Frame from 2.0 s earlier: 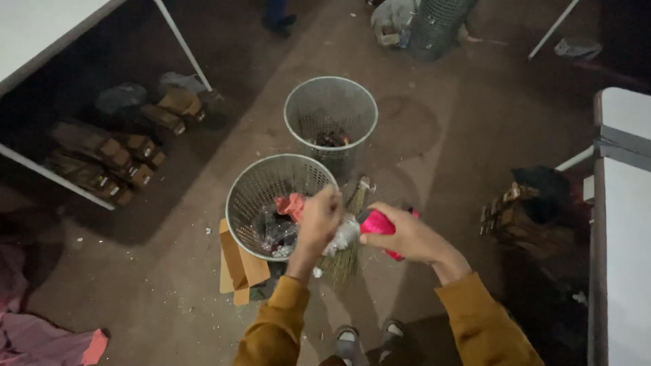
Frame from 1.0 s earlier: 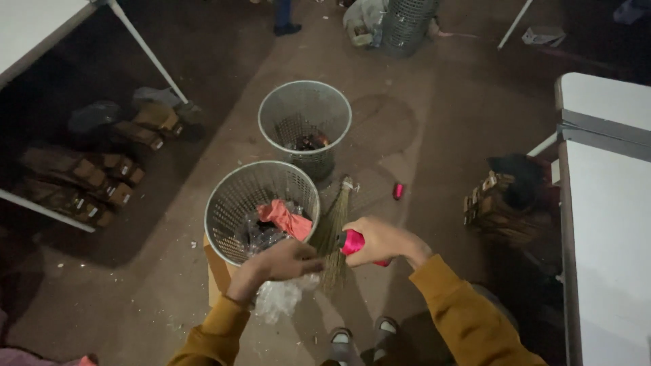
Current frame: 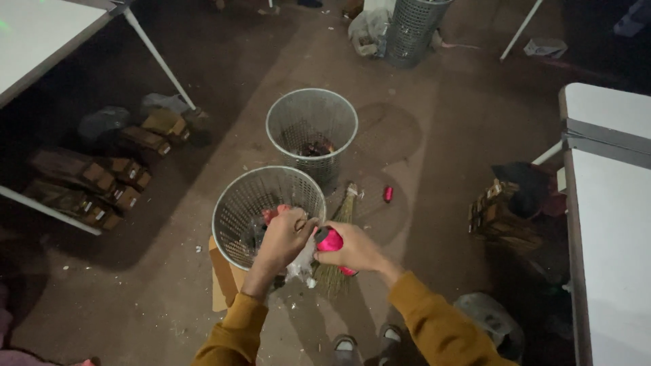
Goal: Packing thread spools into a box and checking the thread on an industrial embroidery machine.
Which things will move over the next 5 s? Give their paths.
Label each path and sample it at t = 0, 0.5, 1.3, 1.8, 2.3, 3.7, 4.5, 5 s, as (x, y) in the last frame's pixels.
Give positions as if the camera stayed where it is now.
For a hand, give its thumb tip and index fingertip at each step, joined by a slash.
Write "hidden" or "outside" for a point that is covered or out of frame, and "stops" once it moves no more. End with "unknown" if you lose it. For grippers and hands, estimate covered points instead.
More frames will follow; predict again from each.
pink thread spool: (333, 245) (349, 230) (415, 183) (460, 167) (416, 193) outside outside outside
pink thread spool: (388, 194) (388, 194) (388, 194) (388, 194) (388, 194) (612, 214) outside outside
crumpled clear plastic wrapper: (302, 264) (272, 218) (273, 204) (292, 204) hidden hidden hidden hidden
left hand: (315, 220)/(298, 233) (269, 193)/(261, 207) (275, 214)/(281, 207) (369, 186)/(368, 188) (374, 205)/(373, 209) (638, 220)/(625, 209) outside outside
right hand: (315, 262)/(318, 245) (325, 232)/(327, 216) (395, 174)/(400, 167) (448, 154)/(451, 159) (413, 186)/(415, 187) (641, 224)/(650, 227) outside outside

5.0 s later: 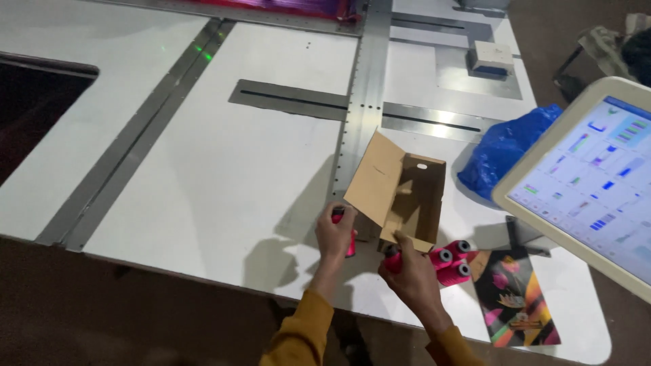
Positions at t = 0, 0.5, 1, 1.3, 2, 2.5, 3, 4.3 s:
pink thread spool: (393, 261) (277, 292) (278, 271) (290, 210) (277, 194) (267, 221) (253, 236) (221, 191)
pink thread spool: (344, 230) (234, 263) (174, 211) (253, 258) (186, 230) (234, 227) (221, 240) (212, 239)
open brown cardboard box: (403, 198) (292, 216) (234, 204) (242, 202) (210, 183) (200, 181) stops
left hand: (351, 211)/(352, 214) (236, 231)/(242, 219) (179, 210)/(170, 198) (256, 254)/(241, 237) (187, 229)/(177, 224) (238, 227)/(230, 222) (212, 220)/(221, 222) (151, 214)/(165, 216)
right hand: (385, 267)/(395, 235) (280, 290)/(263, 253) (258, 282)/(247, 254) (272, 215)/(274, 195) (262, 184)/(268, 175) (247, 204)/(262, 189) (235, 226)/(236, 195) (215, 185)/(251, 149)

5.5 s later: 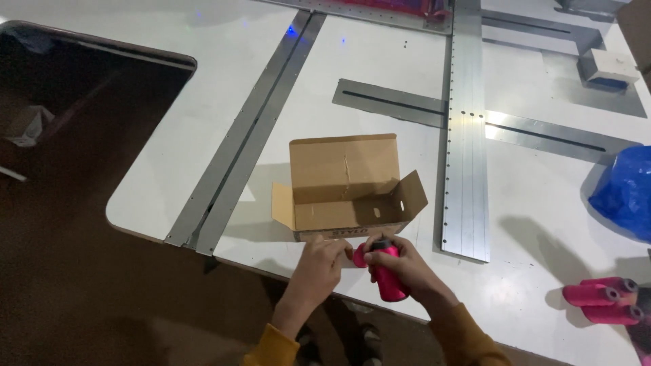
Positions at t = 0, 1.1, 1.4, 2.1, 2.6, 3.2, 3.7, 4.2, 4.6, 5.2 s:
pink thread spool: (388, 271) (331, 210) (320, 214) (365, 191) (322, 215) (296, 222) stops
pink thread spool: (360, 256) (360, 256) (360, 256) (360, 256) (360, 256) (360, 256) (363, 267) (383, 220) (374, 234) (361, 259)
left hand: (340, 253)/(351, 255) (301, 222)/(283, 222) (297, 226)/(290, 229) (339, 237)/(336, 235) (336, 248)/(334, 243) (316, 249)/(318, 254) (287, 230)/(291, 229) (341, 240)/(345, 245) (320, 217)/(329, 216) (292, 227)/(298, 235)
right hand: (365, 260)/(366, 253) (320, 207)/(339, 193) (308, 214)/(322, 198) (363, 185)/(370, 180) (319, 222)/(319, 204) (362, 224)/(363, 231) (356, 279)/(360, 258) (398, 198)/(370, 197) (360, 227)/(355, 212) (340, 274)/(340, 258)

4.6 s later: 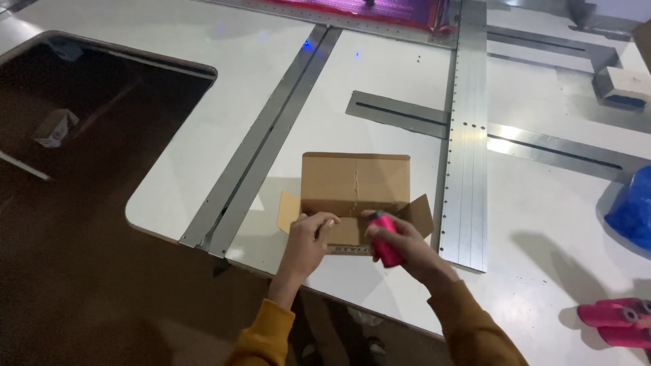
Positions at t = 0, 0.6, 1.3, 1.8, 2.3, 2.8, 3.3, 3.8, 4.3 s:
pink thread spool: (384, 239) (371, 263) (339, 220) (328, 230) (328, 228) (326, 229) hidden hidden hidden
open brown cardboard box: (355, 208) (355, 208) (356, 207) (356, 207) (358, 209) (370, 197) (370, 197) hidden hidden
left hand: (332, 220)/(341, 220) (303, 230)/(309, 238) (288, 225)/(278, 213) (305, 229)/(284, 224) (304, 233)/(292, 226) (252, 212)/(262, 218) (93, 211)/(105, 209) outside outside
right hand: (372, 231)/(366, 218) (350, 277)/(350, 262) (332, 235)/(331, 210) (327, 241)/(325, 225) (329, 240)/(335, 237) (257, 226)/(240, 224) (133, 206)/(153, 204) outside outside

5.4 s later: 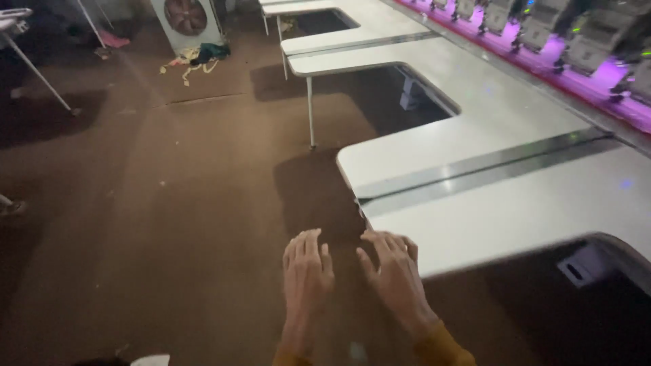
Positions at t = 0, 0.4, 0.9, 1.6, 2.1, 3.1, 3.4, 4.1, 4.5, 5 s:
left hand: (324, 248)/(319, 232) (283, 125)/(284, 126) (253, 57)/(255, 55) (264, 13)/(267, 12) outside outside outside outside (394, 5)/(395, 8) outside/(394, 1)
right hand: (360, 252)/(363, 238) (305, 121)/(307, 116) (269, 54)/(271, 51) (273, 16)/(275, 15) (295, 1)/outside outside outside (399, 0)/(400, 3) (401, 4)/(402, 2) outside

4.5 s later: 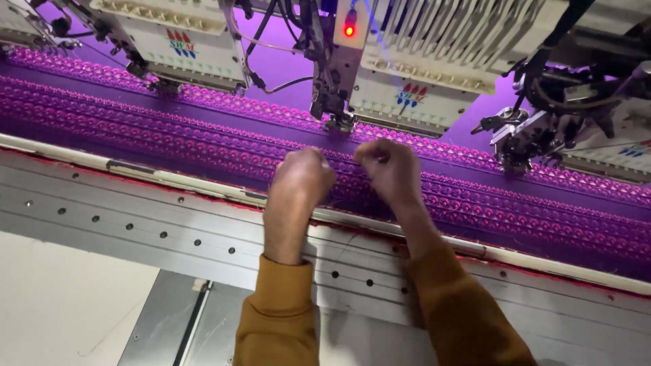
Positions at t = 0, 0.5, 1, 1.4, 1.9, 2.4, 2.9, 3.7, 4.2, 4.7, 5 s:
left hand: (323, 172)/(326, 174) (316, 177)/(331, 170) (341, 171)/(350, 172) (338, 168)/(350, 173) (350, 155)/(357, 150) (333, 192)/(347, 192) (345, 140)/(345, 157) (315, 148)/(325, 147) (334, 182)/(347, 180) (342, 151)/(351, 149) (348, 160)/(353, 159)
right hand: (359, 157)/(356, 148) (353, 130)/(341, 136) (366, 137)/(358, 130) (358, 145)/(354, 141) (389, 205)/(382, 204) (353, 131)/(357, 146) (353, 197)/(340, 198) (349, 148)/(353, 151) (353, 131)/(348, 128) (362, 182)/(352, 175) (393, 205)/(383, 189)

